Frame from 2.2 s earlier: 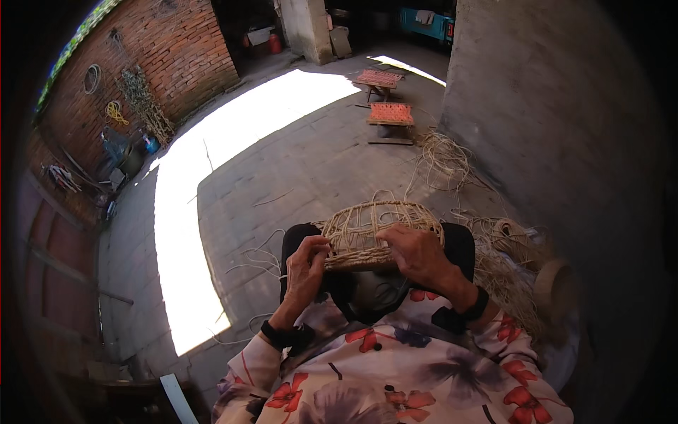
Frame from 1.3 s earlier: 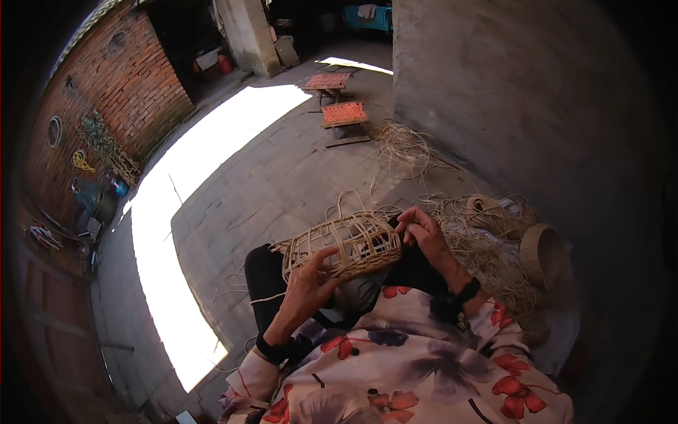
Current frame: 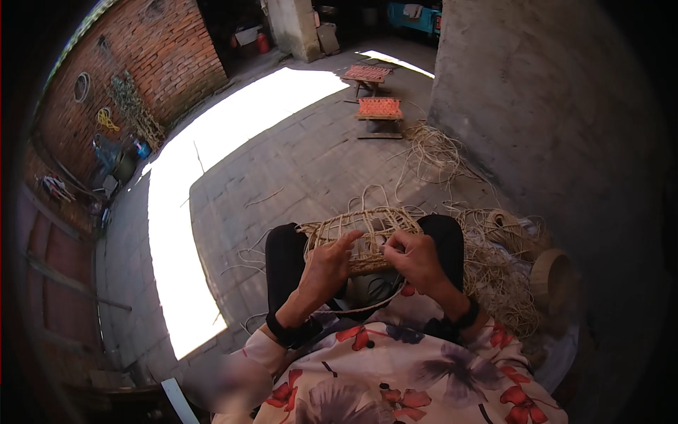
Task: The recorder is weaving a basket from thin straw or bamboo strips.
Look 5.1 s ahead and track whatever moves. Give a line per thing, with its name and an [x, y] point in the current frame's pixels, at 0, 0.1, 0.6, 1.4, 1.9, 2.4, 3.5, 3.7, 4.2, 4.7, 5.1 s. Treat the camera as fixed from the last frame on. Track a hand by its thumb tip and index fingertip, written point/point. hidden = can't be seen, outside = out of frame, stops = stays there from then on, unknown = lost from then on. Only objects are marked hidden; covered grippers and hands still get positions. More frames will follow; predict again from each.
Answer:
partly woven straw basket: [366, 236] [366, 236] [359, 243] [356, 237] [361, 239] [361, 236] [358, 239] [360, 237] [372, 235] [367, 237] [375, 224]
straw weaving strand: [366, 308] [366, 309] [361, 288] [351, 285] [273, 312] [369, 280] [291, 289] [315, 277] [369, 254] [333, 260] [351, 293]
left hand: [348, 253]/[358, 230] [351, 255]/[363, 230] [313, 243]/[317, 221] [333, 259]/[339, 233] [344, 256]/[348, 227] [313, 258]/[312, 239] [267, 267]/[269, 254] [318, 249]/[324, 234] [357, 237]/[358, 229] [311, 273]/[309, 269] [340, 268]/[338, 256]
right hand: [386, 248]/[390, 249] [381, 249]/[385, 249] [387, 231]/[392, 220] [359, 246]/[361, 240] [359, 249]/[362, 244] [410, 224]/[408, 219] [400, 233]/[396, 225] [389, 237]/[385, 227] [421, 241]/[418, 233] [418, 254]/[408, 240] [364, 280]/[365, 238]

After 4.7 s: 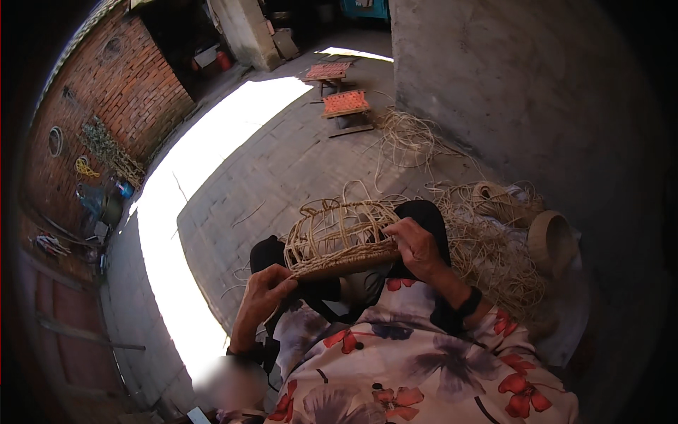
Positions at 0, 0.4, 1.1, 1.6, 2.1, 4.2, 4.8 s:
straw weaving strand: [312, 268] [325, 301] [353, 298] [350, 289] [316, 311] [346, 287] [244, 308]
left hand: [293, 285]/[292, 281] [310, 278]/[307, 267] [325, 262]/[333, 229] [306, 257]/[306, 233] [282, 250]/[277, 247] [260, 243]/[258, 231] [156, 357]/[153, 361]
right hand: [398, 246]/[384, 234] [341, 284]/[332, 243] [356, 243]/[359, 240] [363, 229]/[365, 217] [319, 255]/[312, 245] [413, 214]/[413, 216] [409, 216]/[408, 219]

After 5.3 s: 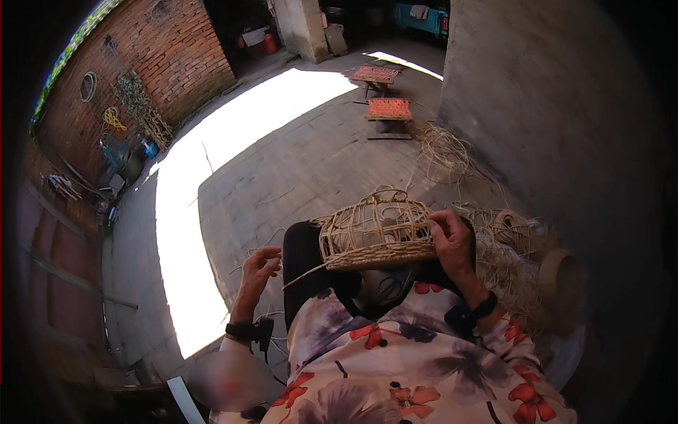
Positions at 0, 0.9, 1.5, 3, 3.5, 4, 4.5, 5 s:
partly woven straw basket: [378, 233] [382, 234] [403, 215] [363, 238] [373, 230] [371, 238] stops
straw weaving strand: [304, 275] [364, 257] [379, 298] [375, 297] [348, 280] [360, 284] [353, 282] [372, 279]
left hand: [275, 260]/[275, 252] [347, 268]/[345, 258] [377, 243]/[380, 228] [337, 237]/[337, 221] [359, 242]/[365, 223] [352, 249]/[359, 225] [347, 248]/[349, 227] [319, 256]/[316, 239]
right hand: [435, 225]/[434, 223] [436, 243]/[430, 236] [381, 274]/[372, 231] [378, 236]/[380, 238] [369, 241]/[374, 238] [397, 227]/[397, 221] [374, 244]/[378, 240] [417, 220]/[417, 217]

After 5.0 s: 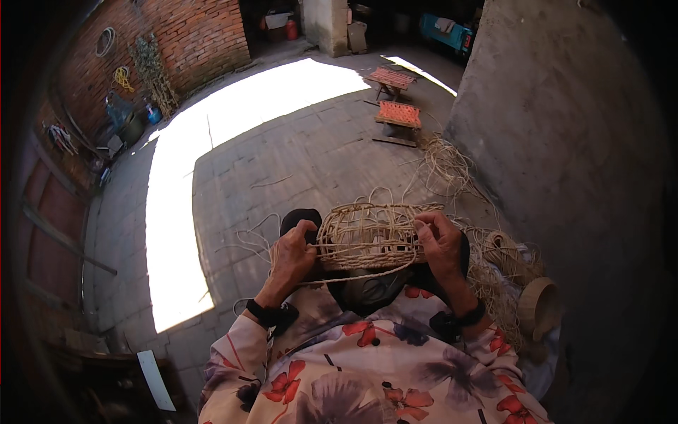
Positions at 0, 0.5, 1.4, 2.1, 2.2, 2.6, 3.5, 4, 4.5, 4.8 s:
partly woven straw basket: [371, 235] [379, 235] [379, 234] [378, 238] [377, 238] [378, 235] [374, 235] [382, 234] stops
straw weaving strand: [366, 277] [384, 288] [421, 249] [410, 249] [415, 258] [421, 253] [367, 256] [382, 251] [400, 255] [371, 259]
left hand: [313, 247]/[313, 229] [311, 216]/[317, 213] [340, 260]/[336, 251] [202, 291]/[201, 291] [197, 295]/[198, 293] [325, 267]/[323, 261] [339, 259]/[342, 250] [349, 258]/[353, 259] [371, 262]/[370, 258] [339, 261]/[334, 261]
right hand: [418, 225]/[418, 223] [433, 257]/[433, 241] [462, 233]/[454, 237] [465, 237]/[456, 237] [462, 234]/[453, 235] [459, 235]/[452, 235] [408, 250]/[406, 241] [434, 251]/[426, 239] [441, 260]/[432, 251] [426, 261]/[420, 249]

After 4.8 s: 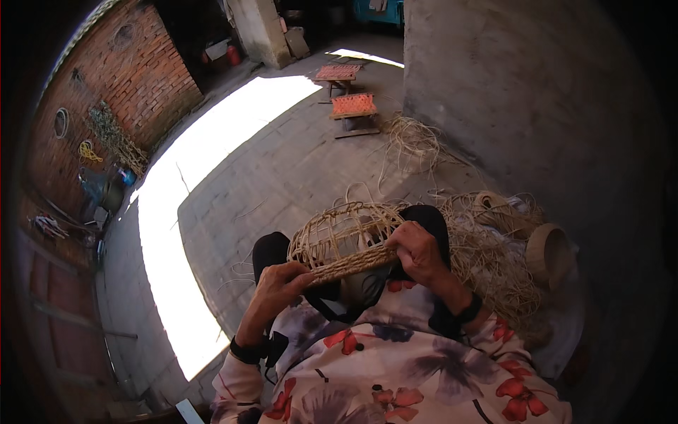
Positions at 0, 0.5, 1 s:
straw weaving strand: [341, 265] [324, 302] [344, 296]
left hand: [310, 276]/[307, 277] [325, 276]/[328, 257] [317, 257]/[320, 236]
right hand: [399, 251]/[389, 242] [329, 290]/[309, 245] [355, 245]/[359, 246]

